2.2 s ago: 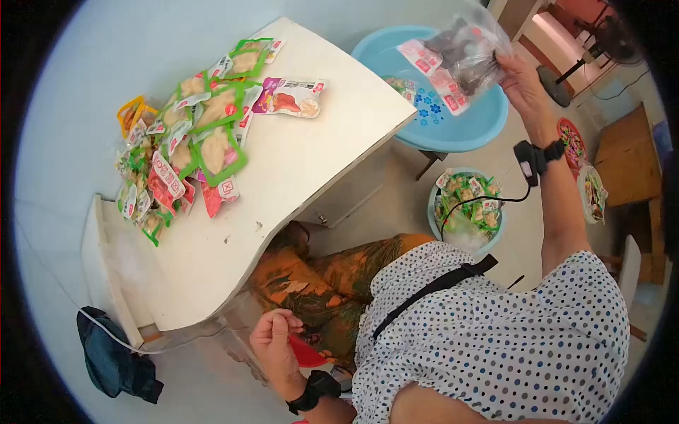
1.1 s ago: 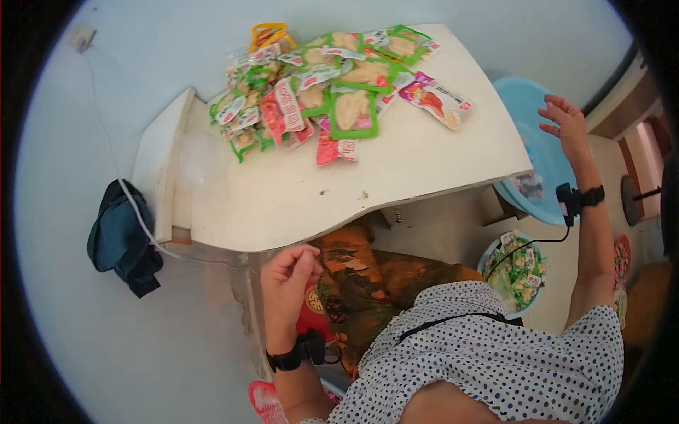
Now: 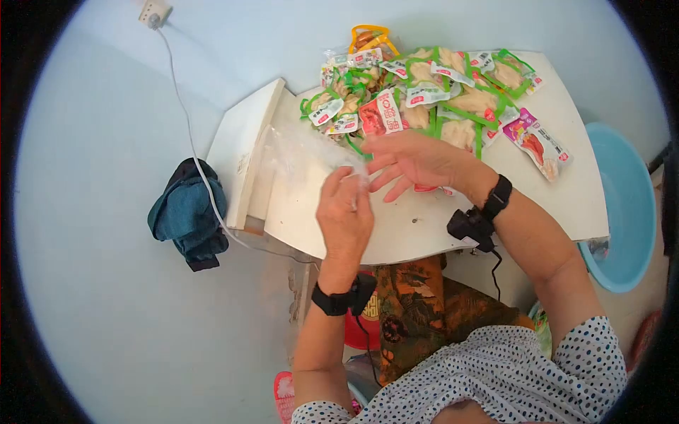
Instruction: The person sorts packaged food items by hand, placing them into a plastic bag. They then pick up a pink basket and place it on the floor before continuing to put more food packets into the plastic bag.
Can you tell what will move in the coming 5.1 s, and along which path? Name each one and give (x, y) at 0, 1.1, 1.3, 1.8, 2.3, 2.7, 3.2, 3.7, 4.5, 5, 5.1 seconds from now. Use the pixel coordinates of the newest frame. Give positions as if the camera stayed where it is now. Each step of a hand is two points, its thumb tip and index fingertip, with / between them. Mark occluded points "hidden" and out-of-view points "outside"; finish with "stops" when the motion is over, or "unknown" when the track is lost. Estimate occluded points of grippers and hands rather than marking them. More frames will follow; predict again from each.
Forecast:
clear zip bag with red seal line: (313, 157) (359, 176) (361, 182) (374, 127) (376, 112) (374, 109) (385, 107) (391, 111) (223, 135) (325, 173) (326, 174)
left hand: (361, 186)/(359, 176) (297, 137)/(291, 133) (299, 132)/(295, 123) (317, 102)/(331, 114) (322, 108)/(326, 108) (322, 108)/(330, 109) (312, 109)/(320, 109) (322, 115)/(326, 119) (196, 148)/(195, 155) (363, 188)/(356, 186) (367, 189)/(357, 186)
right hand: (373, 144)/(367, 161) (374, 152)/(370, 159) (371, 151)/(367, 159) (403, 93)/(392, 102) (418, 78)/(399, 75) (416, 90)/(413, 89) (440, 68)/(434, 72) (449, 60)/(446, 69) (428, 69)/(427, 79) (357, 176)/(357, 192) (364, 171)/(363, 187)

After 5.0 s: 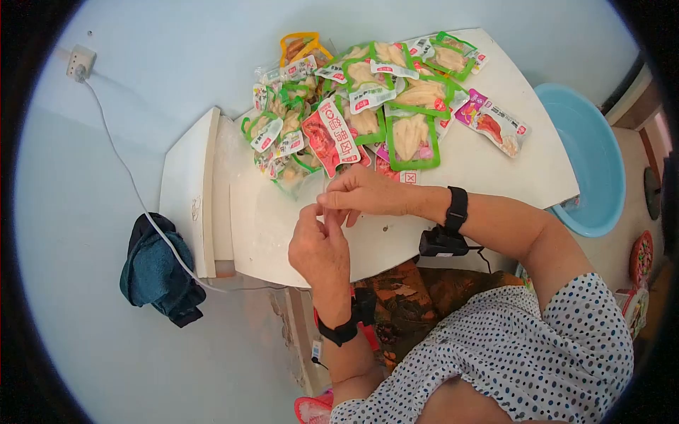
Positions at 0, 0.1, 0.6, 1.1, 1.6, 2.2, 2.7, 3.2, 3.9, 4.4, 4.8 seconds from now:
clear zip bag with red seal line: (284, 201) (287, 202) (292, 198) (289, 207) (294, 211) (297, 207) (299, 208) (299, 203) (297, 207) (306, 208) (311, 220)
left hand: (331, 211)/(323, 211) (334, 211)/(323, 210) (340, 201)/(333, 203) (341, 206)/(336, 210) (338, 209)/(333, 212) (349, 210)/(328, 202) (348, 214)/(333, 207) (321, 228)/(315, 216) (346, 223)/(330, 209) (324, 221)/(320, 218) (340, 218)/(337, 216)
right hand: (323, 202)/(325, 215) (328, 194)/(329, 209) (333, 195)/(336, 206) (331, 199)/(332, 207) (337, 202)/(335, 209) (342, 203)/(329, 204) (345, 204)/(328, 203) (345, 209)/(336, 210) (329, 184)/(330, 186) (343, 184)/(343, 185) (350, 155)/(339, 154)

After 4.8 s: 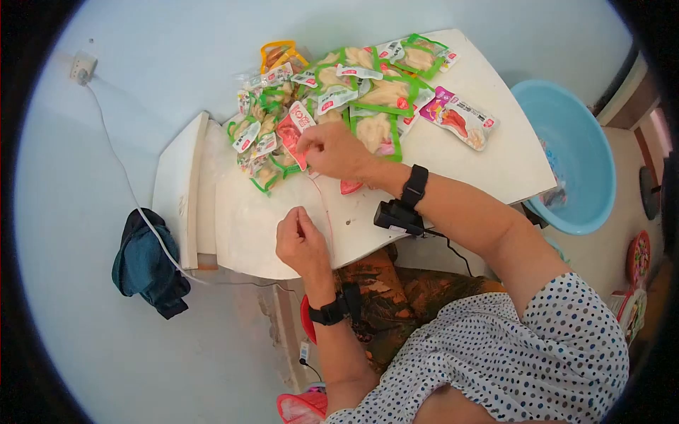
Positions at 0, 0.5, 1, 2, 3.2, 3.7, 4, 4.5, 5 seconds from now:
clear zip bag with red seal line: (274, 212) (270, 222) (268, 226) (279, 230) (277, 248) (278, 246) (277, 247) (280, 246) (283, 237)
green-edged chicken feet packet: (359, 59) (351, 61) (362, 77) (379, 127) (346, 203) (318, 230) (309, 234) (298, 247) (296, 244)
left hand: (302, 211)/(299, 210) (305, 211)/(305, 208) (305, 212)/(305, 214) (311, 215)/(310, 212) (316, 214)/(310, 210) (322, 213)/(317, 209) (323, 212)/(317, 209) (320, 215)/(314, 210) (323, 210)/(317, 205)
right hand: (311, 152)/(302, 151) (359, 77)/(360, 65) (372, 83)/(344, 82) (394, 121)/(384, 106) (350, 190)/(332, 182) (351, 219)/(324, 199) (342, 218)/(333, 199) (345, 231)/(339, 243) (386, 109)/(380, 76)

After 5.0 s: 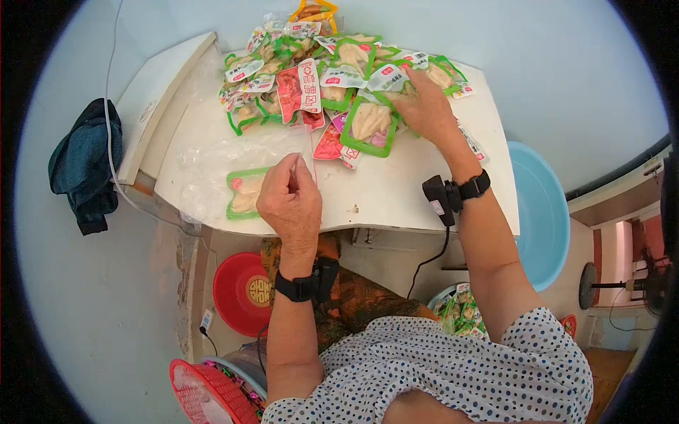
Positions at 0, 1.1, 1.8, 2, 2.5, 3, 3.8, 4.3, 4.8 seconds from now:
clear zip bag with red seal line: (242, 175) (242, 175) (240, 178) (239, 179) (229, 179) (226, 185) (232, 185) (249, 188) (255, 192)
green-edged chicken feet packet: (249, 194) (248, 195) (248, 196) (246, 196) (239, 198) (234, 206) (236, 208) (232, 207) (227, 200)
green-edged chicken feet packet: (401, 87) (390, 101) (374, 138) (348, 146) (342, 150) (265, 163) (248, 176) (259, 180) (266, 193)
left hand: (300, 161)/(294, 155) (300, 162)/(294, 154) (300, 162)/(294, 155) (295, 163)/(289, 154) (288, 161)/(282, 154) (290, 165)/(285, 157) (293, 167)/(288, 155) (297, 198)/(299, 183) (284, 231)/(259, 202)
right hand: (398, 97)/(406, 67) (396, 89)/(392, 76) (395, 123)/(385, 124) (376, 128)/(361, 123) (371, 136)/(355, 127) (304, 174)/(284, 156) (297, 167)/(289, 154) (316, 161)/(300, 149) (316, 196)/(296, 173)

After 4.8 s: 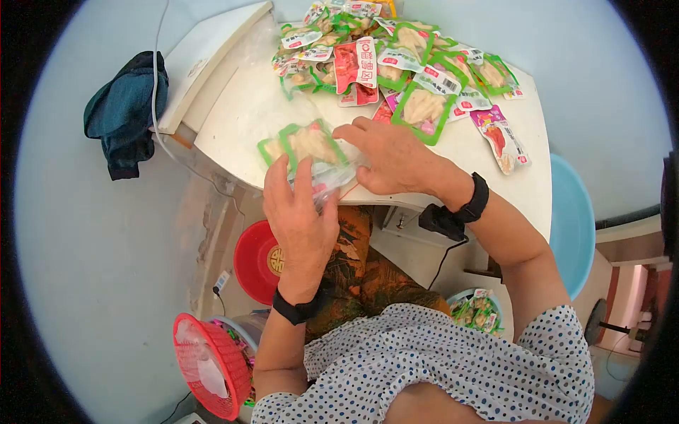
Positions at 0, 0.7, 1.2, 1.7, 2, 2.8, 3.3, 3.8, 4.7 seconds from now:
clear zip bag with red seal line: (302, 151) (298, 151) (294, 146) (296, 142) (296, 142) (297, 140) (296, 138) (306, 139) (329, 137)
green-edged chicken feet packet: (274, 154) (268, 147) (264, 139) (264, 137) (264, 136) (260, 133) (260, 131) (269, 135) (289, 147)
green-edged chicken feet packet: (315, 152) (304, 149) (303, 148) (303, 143) (304, 139) (300, 127) (298, 124) (302, 125) (314, 123)
left hand: (325, 194)/(307, 159) (295, 197)/(285, 164) (277, 192)/(273, 159) (297, 190)/(300, 169) (314, 178)/(316, 165) (304, 164)/(302, 159) (291, 165)/(294, 160) (297, 176)/(296, 166) (361, 157)/(354, 144)
right hand: (362, 165)/(346, 139) (353, 159)/(350, 150) (353, 165)/(332, 148) (353, 163)/(342, 151) (357, 160)/(339, 148) (350, 167)/(347, 159) (346, 173)/(341, 166) (358, 144)/(350, 133) (437, 98)/(447, 80)

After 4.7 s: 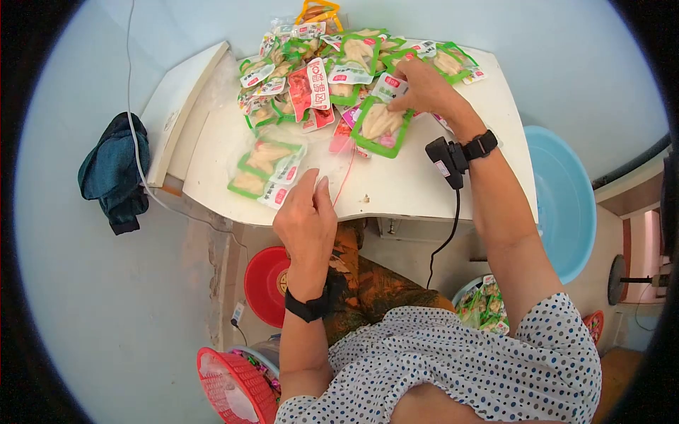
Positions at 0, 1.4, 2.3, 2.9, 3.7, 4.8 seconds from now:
clear zip bag with red seal line: (289, 170) (277, 186) (268, 181) (274, 186) (279, 190) (282, 188)
green-edged chicken feet packet: (255, 187) (248, 199) hidden hidden hidden hidden
green-edged chicken feet packet: (273, 160) (259, 175) (261, 167) stops
green-edged chicken feet packet: (383, 119) (336, 192) (256, 186) (250, 190) (253, 198) (255, 196)
green-edged chicken feet packet: hidden (381, 109) (381, 109) (381, 109) (385, 101) (408, 160)
left hand: (322, 182)/(313, 171) (329, 187)/(317, 174) (316, 198)/(307, 184) (315, 200)/(309, 188) (331, 210)/(311, 193) (328, 206)/(316, 193)
right hand: (392, 103)/(400, 82) (376, 190)/(363, 175) (296, 184)/(292, 185) (346, 182)/(340, 183) (390, 114)/(421, 80) (422, 171)/(435, 152)

